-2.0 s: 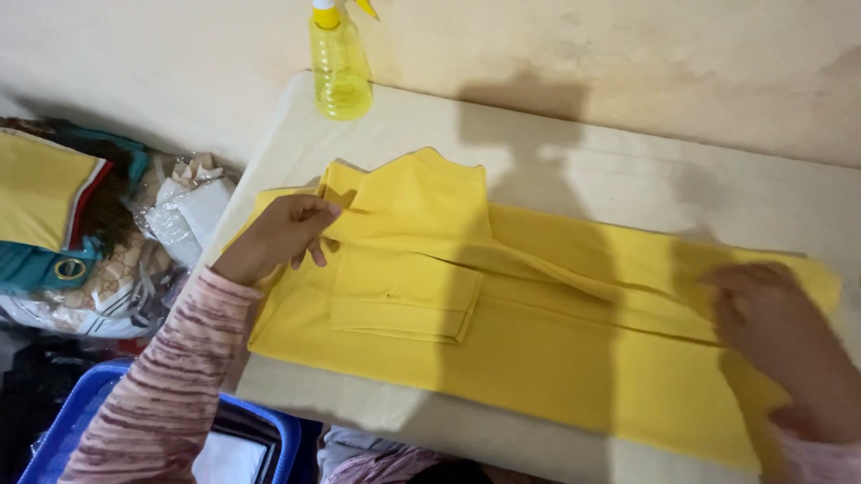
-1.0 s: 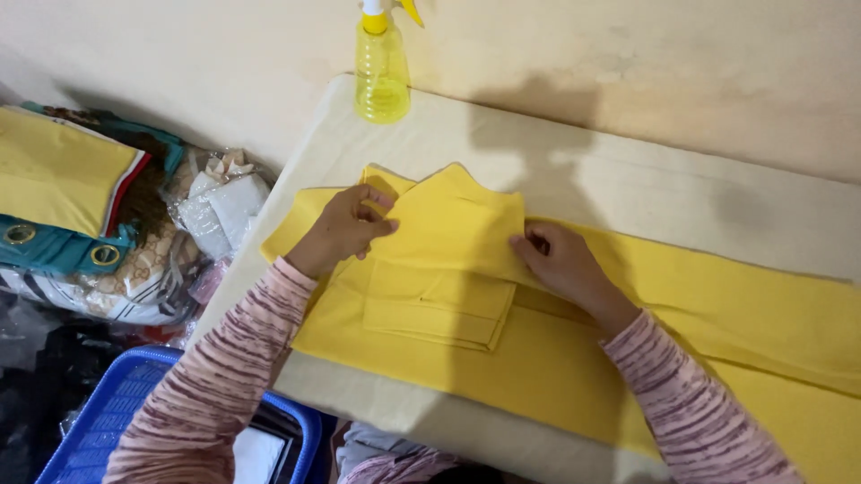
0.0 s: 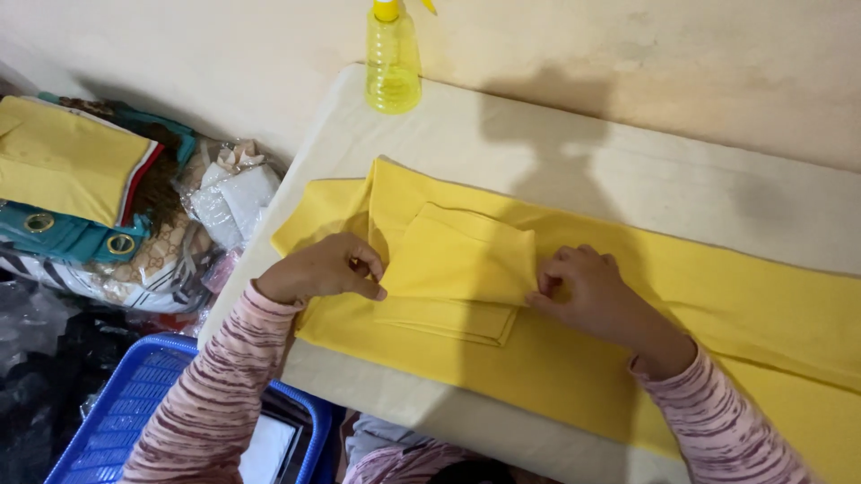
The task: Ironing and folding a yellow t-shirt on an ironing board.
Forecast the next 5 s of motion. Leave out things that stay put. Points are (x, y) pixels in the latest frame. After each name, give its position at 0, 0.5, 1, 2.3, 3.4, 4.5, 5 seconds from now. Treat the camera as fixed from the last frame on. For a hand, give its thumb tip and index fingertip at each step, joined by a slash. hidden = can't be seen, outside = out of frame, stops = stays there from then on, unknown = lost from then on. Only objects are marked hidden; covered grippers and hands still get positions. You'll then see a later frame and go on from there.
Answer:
yellow t-shirt: (565, 329) (581, 311) (582, 297) (585, 308) (551, 320) (568, 322) (562, 335)
left hand: (386, 296)/(383, 282) (373, 165)/(370, 160) (371, 165)/(377, 154) (374, 184)/(373, 184) (529, 287)/(528, 294) (551, 299)/(535, 236) (550, 298)/(536, 233)
right hand: (527, 299)/(551, 296) (427, 302)/(428, 276) (424, 279)/(427, 269) (419, 315)/(421, 293) outside (686, 305)/(687, 263) outside

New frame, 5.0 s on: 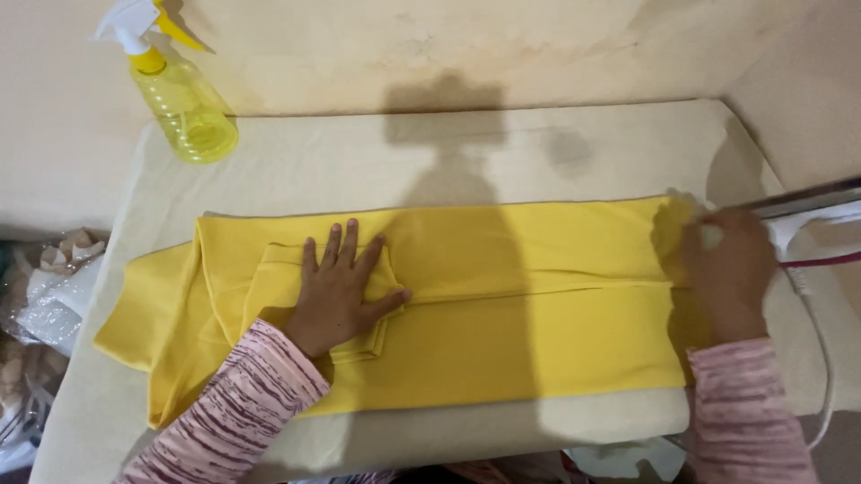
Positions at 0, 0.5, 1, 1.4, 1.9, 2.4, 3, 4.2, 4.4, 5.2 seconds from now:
white and magenta iron: (818, 226) (818, 226) (500, 193) (224, 310) (208, 299) (234, 278) (274, 258) (441, 246) (440, 254) (624, 259)
left hand: (407, 294)/(381, 236) (304, 292)/(288, 238) (226, 350)/(179, 308) (193, 366)/(150, 324) (202, 353)/(152, 322) (244, 349)/(203, 314) (248, 349)/(211, 316) (333, 255)/(313, 225) (333, 256)/(314, 222) (336, 267)/(316, 227)

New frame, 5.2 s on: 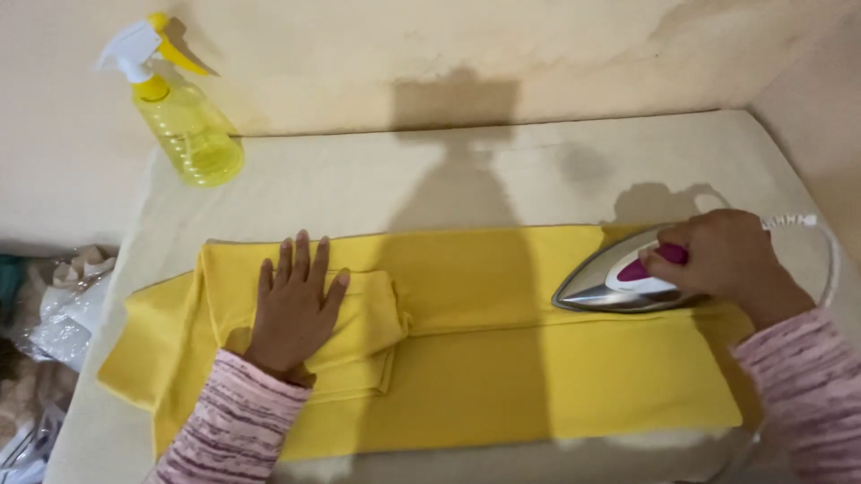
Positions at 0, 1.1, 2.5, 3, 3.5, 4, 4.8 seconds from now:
white and magenta iron: (639, 273) (693, 253) (596, 254) (582, 243) (739, 233) outside outside
left hand: (343, 281)/(324, 241) (344, 278)/(325, 237) (341, 280)/(321, 240) (341, 278)/(321, 238) (342, 276)/(324, 236) (340, 280)/(321, 240) (362, 291)/(362, 244)
right hand: (647, 260)/(670, 258) (716, 211)/(731, 232) (605, 224)/(624, 238) (588, 201)/(611, 232) (771, 172)/(787, 220) outside (733, 302)/(735, 295)

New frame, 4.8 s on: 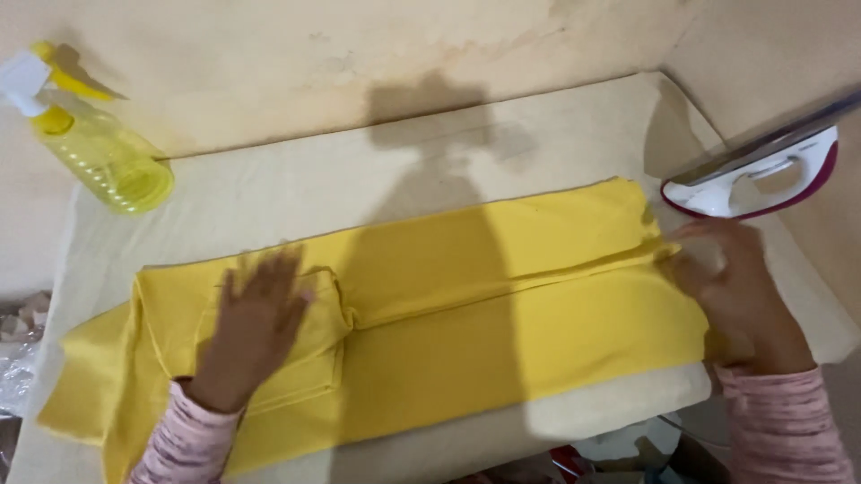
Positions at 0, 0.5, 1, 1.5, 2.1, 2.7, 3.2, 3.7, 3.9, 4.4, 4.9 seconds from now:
yellow t-shirt: (397, 323) (415, 310) (416, 310) (399, 315) (402, 314) (398, 316) (423, 321) (392, 328) (318, 371) (293, 343) (286, 336)
left hand: (304, 298)/(298, 250) (407, 324)/(430, 294) (401, 335)/(423, 308) (468, 322)/(459, 271) (492, 311)/(473, 263) (489, 313)/(469, 263) (445, 252)/(409, 221) (471, 379)/(455, 314) (341, 362)/(351, 309) (137, 339)/(179, 318) (90, 313)/(123, 327)
right hand: (656, 255)/(658, 248) (646, 262)/(652, 245) (647, 282)/(654, 263) (641, 251)/(664, 259) (638, 251)/(655, 264) (638, 251)/(628, 257) (657, 234)/(645, 219) (569, 203)/(548, 178) (396, 240)/(372, 184) (166, 346)/(166, 326) (123, 362)/(85, 350)

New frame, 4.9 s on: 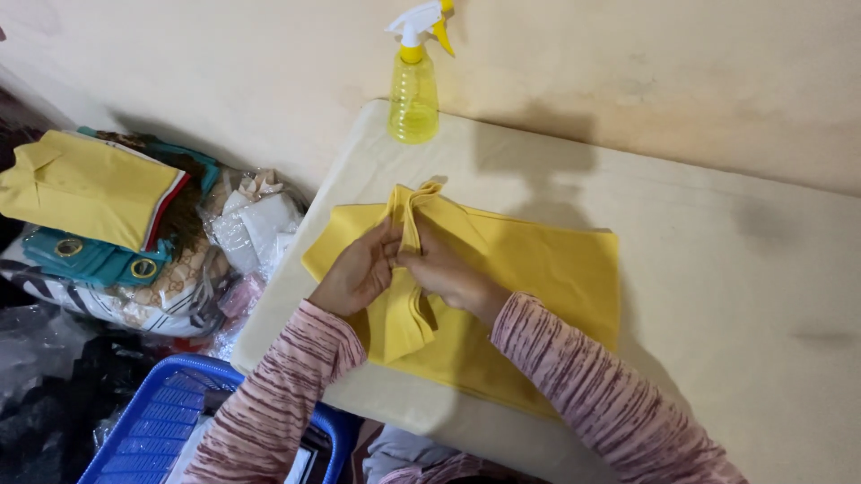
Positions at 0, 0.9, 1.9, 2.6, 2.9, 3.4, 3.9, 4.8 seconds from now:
yellow t-shirt: (491, 296) (475, 291) (471, 289) (472, 301) (474, 295) (469, 300) (471, 302) (466, 320)
left hand: (388, 208)/(401, 228) (414, 207)/(387, 217) (409, 209)/(385, 181) (359, 312)/(333, 309) (352, 314)/(333, 315) (404, 378)/(398, 348) (384, 362)/(395, 360) (600, 266)/(585, 251)
right hand: (402, 252)/(383, 232) (586, 233)/(589, 227) (592, 241)/(608, 223) (573, 440)/(552, 411) (578, 442)/(555, 412) (635, 341)/(630, 326) (592, 241)/(603, 263) (577, 357)/(570, 370)

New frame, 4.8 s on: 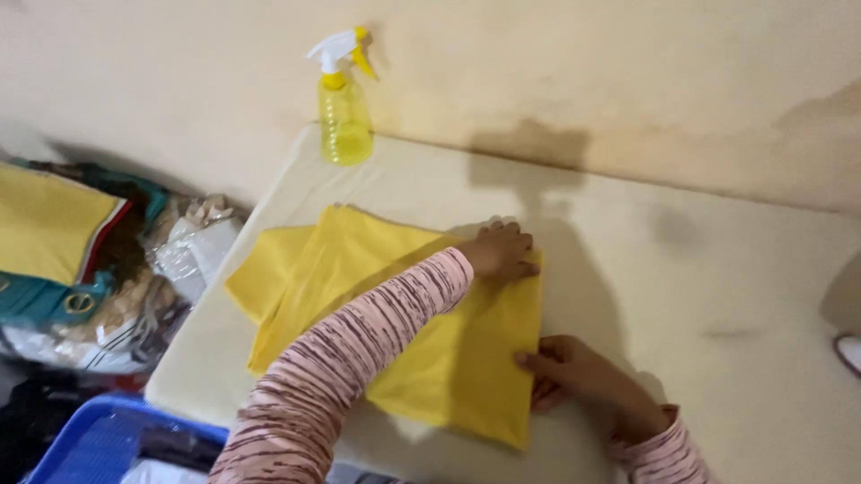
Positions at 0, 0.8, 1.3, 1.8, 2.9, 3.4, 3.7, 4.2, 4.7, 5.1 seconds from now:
yellow t-shirt: (410, 329) (562, 318) (578, 328) (565, 309) stops
white and magenta iron: (849, 352) (849, 352) (849, 352) (849, 352) (849, 352) (849, 352) outside (663, 316) (603, 356) (606, 329)
left hand: (539, 269)/(527, 254) (670, 215)/(656, 214) (599, 291)/(588, 262) (509, 323)/(482, 238) (497, 329)/(479, 234) (497, 327)/(480, 232) (500, 328)/(481, 233) (491, 281)/(478, 232) stops
right hand: (514, 359)/(510, 372) (697, 313)/(698, 345) (634, 286)/(653, 268) (619, 279)/(657, 257) (684, 289)/(685, 266) outside outside (693, 314)/(715, 330) (584, 366)/(622, 374) (585, 332)/(634, 358)

